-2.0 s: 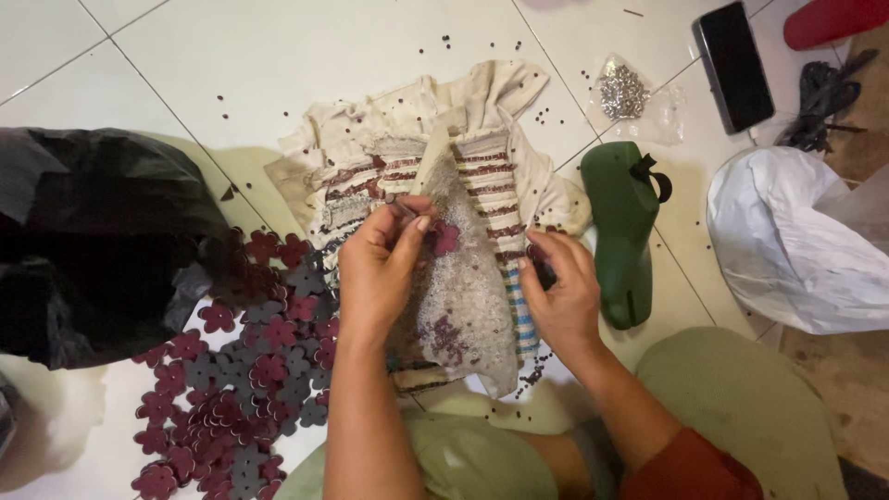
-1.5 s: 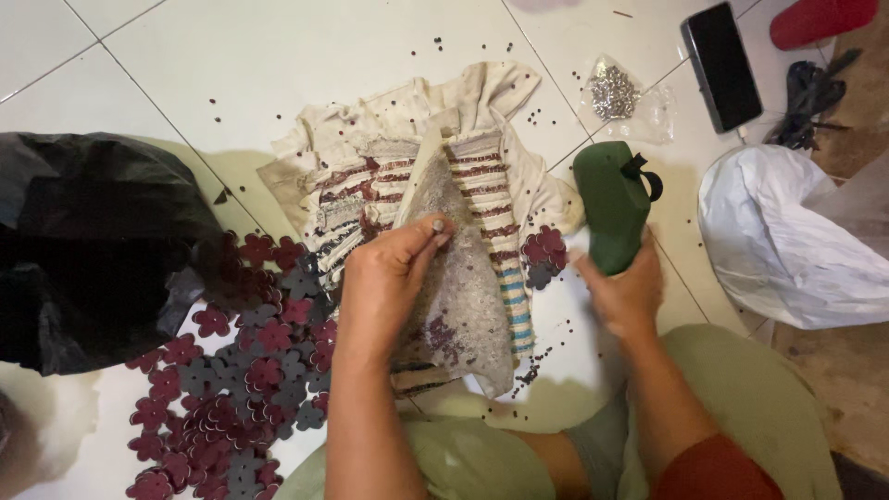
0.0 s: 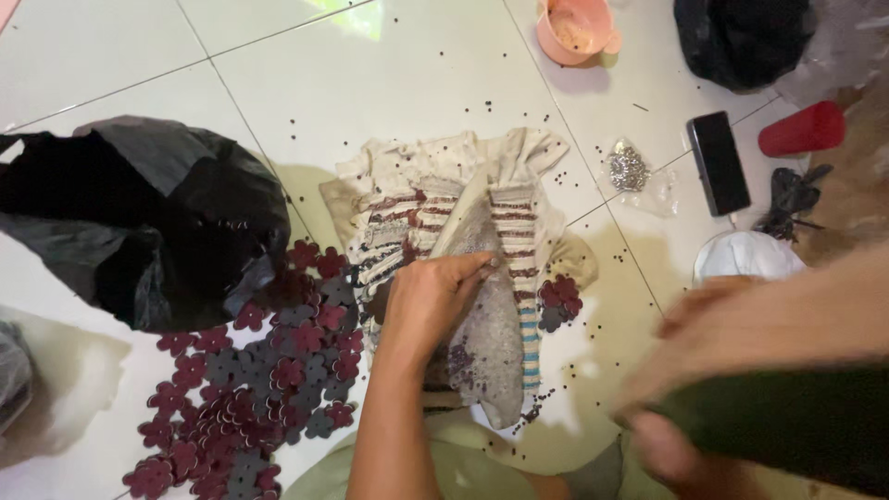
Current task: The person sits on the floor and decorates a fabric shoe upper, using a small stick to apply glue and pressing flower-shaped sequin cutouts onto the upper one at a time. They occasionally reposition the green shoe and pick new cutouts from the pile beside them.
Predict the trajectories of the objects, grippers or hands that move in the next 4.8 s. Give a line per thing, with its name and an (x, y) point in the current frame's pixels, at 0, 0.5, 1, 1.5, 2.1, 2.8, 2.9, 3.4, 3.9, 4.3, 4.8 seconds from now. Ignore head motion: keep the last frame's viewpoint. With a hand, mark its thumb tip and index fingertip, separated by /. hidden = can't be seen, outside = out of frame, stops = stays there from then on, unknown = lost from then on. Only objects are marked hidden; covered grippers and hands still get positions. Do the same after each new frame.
green shoe last: (778, 389) (700, 346) (477, 289) (563, 305) (622, 292) stops
thin metal punch stick: (493, 261) (468, 263) (425, 254) (392, 232) (460, 271) (340, 229) (356, 209) (428, 243) (429, 246) (437, 247) (466, 262)
maroon flower cutout: hidden hidden hidden hidden hidden (560, 278) (533, 273) (461, 263) (461, 263) (461, 263) hidden
left hand: (480, 274)/(485, 259) (464, 274)/(464, 259) (419, 266)/(420, 251) (399, 233)/(404, 227) (458, 279)/(458, 265) (344, 245)/(337, 232) (362, 227)/(364, 208) (427, 240)/(428, 234) (429, 245)/(433, 239) (440, 252)/(448, 249) (455, 275)/(466, 255)
right hand: (583, 384)/(652, 271) (576, 395)/(611, 305) (479, 350)/(525, 288) (543, 354)/(589, 310) (570, 304)/(585, 282) (563, 288)/(579, 263) (539, 282)/(552, 254) (519, 282)/(541, 247) (484, 312)/(503, 277) (481, 313)/(500, 278) (580, 312)/(654, 303)

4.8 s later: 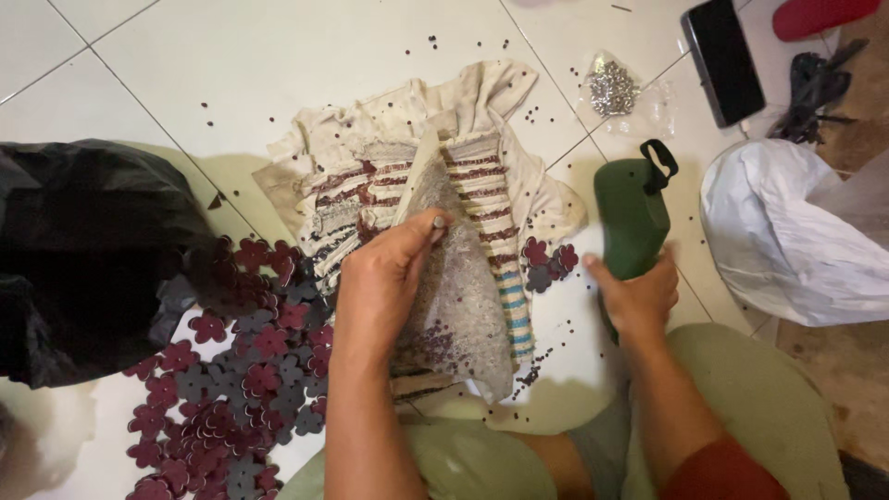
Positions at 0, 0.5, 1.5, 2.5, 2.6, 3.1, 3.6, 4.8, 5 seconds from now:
green shoe last: (632, 233) (685, 220) (795, 323) (569, 267) (514, 247) (584, 201) (593, 208) stops
thin metal punch stick: (439, 224) (454, 215) (455, 213) (460, 213) (452, 212) (413, 211) (380, 211) (263, 216) (298, 207)
left hand: (429, 241)/(438, 215) (435, 240)/(444, 213) (440, 235)/(446, 209) (448, 230)/(444, 216) (448, 235)/(441, 230) (430, 223)/(437, 204) (415, 217)/(405, 206) (268, 207)/(254, 186) (305, 197)/(298, 179)
right hand: (591, 257)/(677, 234) (629, 287)/(682, 231) (679, 286)/(748, 150) (524, 335)/(566, 250) (519, 325)/(554, 245) (557, 239)/(619, 183) (476, 245)/(480, 214) (536, 257)/(547, 225) (541, 266)/(546, 234)

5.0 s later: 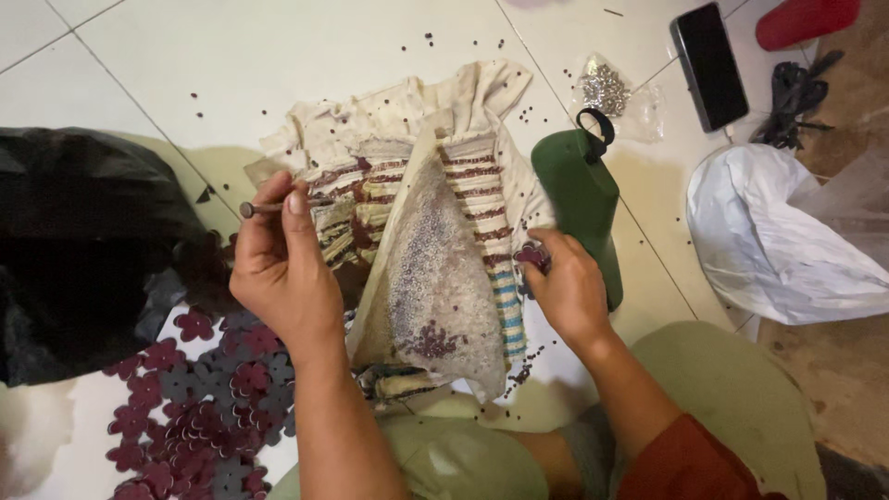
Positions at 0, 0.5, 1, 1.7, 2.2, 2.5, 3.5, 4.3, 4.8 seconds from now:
green shoe last: (582, 208) (582, 208) (582, 208) (579, 203) (797, 252) (477, 245) (746, 213) (585, 191) (590, 208)
thin metal punch stick: (285, 207) (371, 203) (387, 202) (434, 221) (442, 215) hidden hidden (409, 209) (404, 209)
maroon flower cutout: (533, 256) (426, 225) (426, 225) hidden hidden hidden hidden (429, 224) (443, 237)
left hand: (292, 197)/(285, 179) (372, 200)/(371, 177) (400, 210)/(406, 195) (430, 233)/(440, 213) (434, 233)/(439, 211) (430, 237)/(423, 237) (435, 230)/(436, 206) (419, 221)/(421, 198) (416, 220)/(417, 213)
right hand: (527, 268)/(533, 236) (454, 224)/(451, 199) (443, 248)/(448, 213) (552, 248)/(598, 218) (660, 320)/(728, 207) (503, 320)/(542, 213) (560, 355)/(616, 245) (568, 232)/(645, 175) (458, 242)/(461, 224)

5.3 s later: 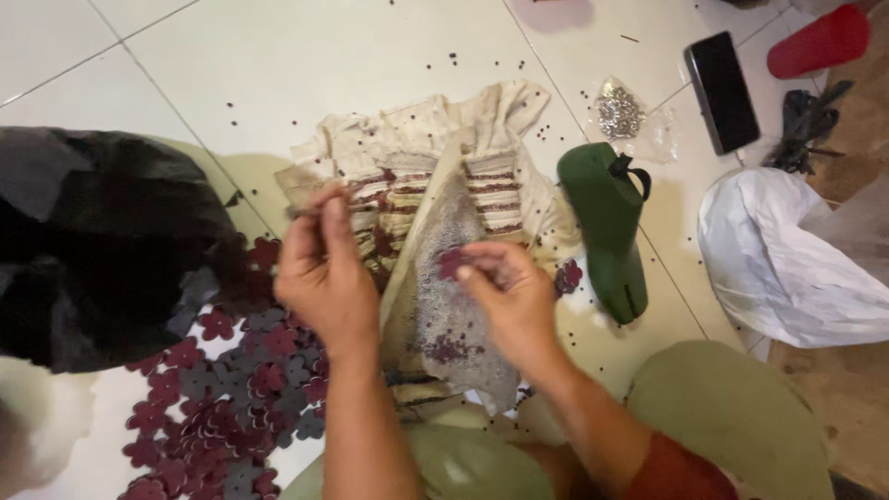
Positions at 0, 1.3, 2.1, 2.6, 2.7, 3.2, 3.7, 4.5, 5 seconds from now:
green shoe last: (606, 228) (606, 228) (606, 228) (606, 228) (606, 228) (606, 228) (606, 228) (607, 217) (879, 365)
thin metal punch stick: (317, 208) (411, 214) (421, 212) (446, 222) (445, 222) (440, 221) (458, 229) (480, 229) (485, 224)
left hand: (328, 201)/(329, 186) (410, 210)/(418, 193) (433, 220)/(440, 207) (455, 230)/(456, 218) (453, 231)/(455, 217) (450, 228)/(452, 213) (462, 236)/(468, 218) (469, 245)/(478, 222) (470, 241)/(476, 228)
right hand: (460, 272)/(462, 249) (467, 262)/(461, 239) (464, 266)/(482, 229) (463, 268)/(480, 229) (464, 268)/(481, 230) (463, 266)/(480, 228) (465, 266)/(482, 229) (579, 268)/(631, 229) (771, 383)/(835, 252)

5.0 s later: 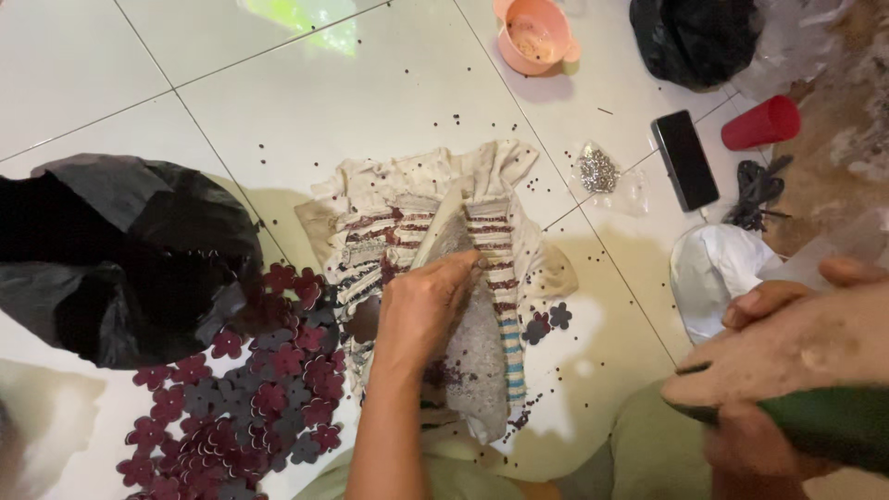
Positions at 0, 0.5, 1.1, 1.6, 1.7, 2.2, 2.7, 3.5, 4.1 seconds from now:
green shoe last: (799, 382) (532, 294) (540, 293) (532, 268) (574, 247) (582, 237) (587, 257) stops
thin metal punch stick: (481, 261) hidden hidden (477, 259) (472, 257) (443, 256) (441, 261) (332, 239) (360, 239)
left hand: (467, 276)/(472, 265) (463, 280)/(459, 278) (464, 277)/(457, 277) (466, 276)/(472, 255) (465, 271)/(464, 253) (458, 263)/(461, 251) (455, 262)/(447, 262) (342, 233)/(332, 211) (356, 232)/(356, 214)
right hand: (714, 393)/(759, 290) (536, 376)/(577, 288) (542, 383)/(581, 303) (528, 345)/(563, 280) (547, 317)/(588, 265) (540, 286)/(570, 247) (487, 290)/(488, 272) (544, 341)/(546, 316) (531, 327)/(531, 316)

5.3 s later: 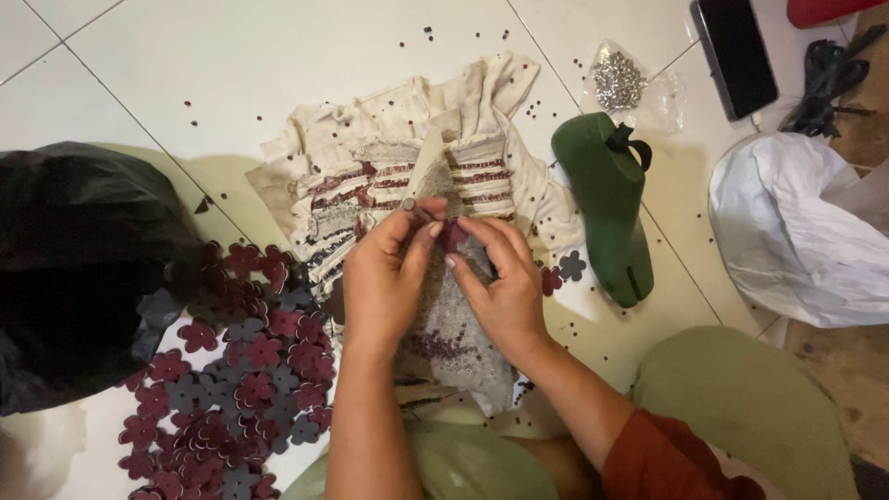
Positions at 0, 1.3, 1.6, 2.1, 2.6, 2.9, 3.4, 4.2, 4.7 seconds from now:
green shoe last: (604, 204) (688, 188) (814, 321) (509, 256) (530, 252) (658, 199) (536, 233) (584, 172) (594, 193)
thin metal punch stick: (420, 212) (471, 222) (473, 219) (471, 219) (470, 219) (469, 219) (451, 216) (425, 211) (429, 224)
maroon flower cutout with gray back: (453, 233) hidden hidden hidden hidden hidden hidden (447, 229) (468, 221)
left hand: (434, 228)/(436, 209) (446, 244)/(463, 213) (449, 242)/(456, 227) (455, 242)/(444, 241) (464, 234)/(456, 225) (464, 238)/(461, 220) (459, 242)/(451, 235) (434, 229)/(435, 214) (444, 235)/(448, 217)
right hand: (452, 259)/(465, 220) (628, 295)/(689, 226) (559, 357)/(636, 257) (521, 347)/(563, 249) (535, 338)/(592, 234) (602, 347)/(638, 254) (548, 343)/(587, 243) (567, 235)/(604, 184) (473, 237)/(484, 210)

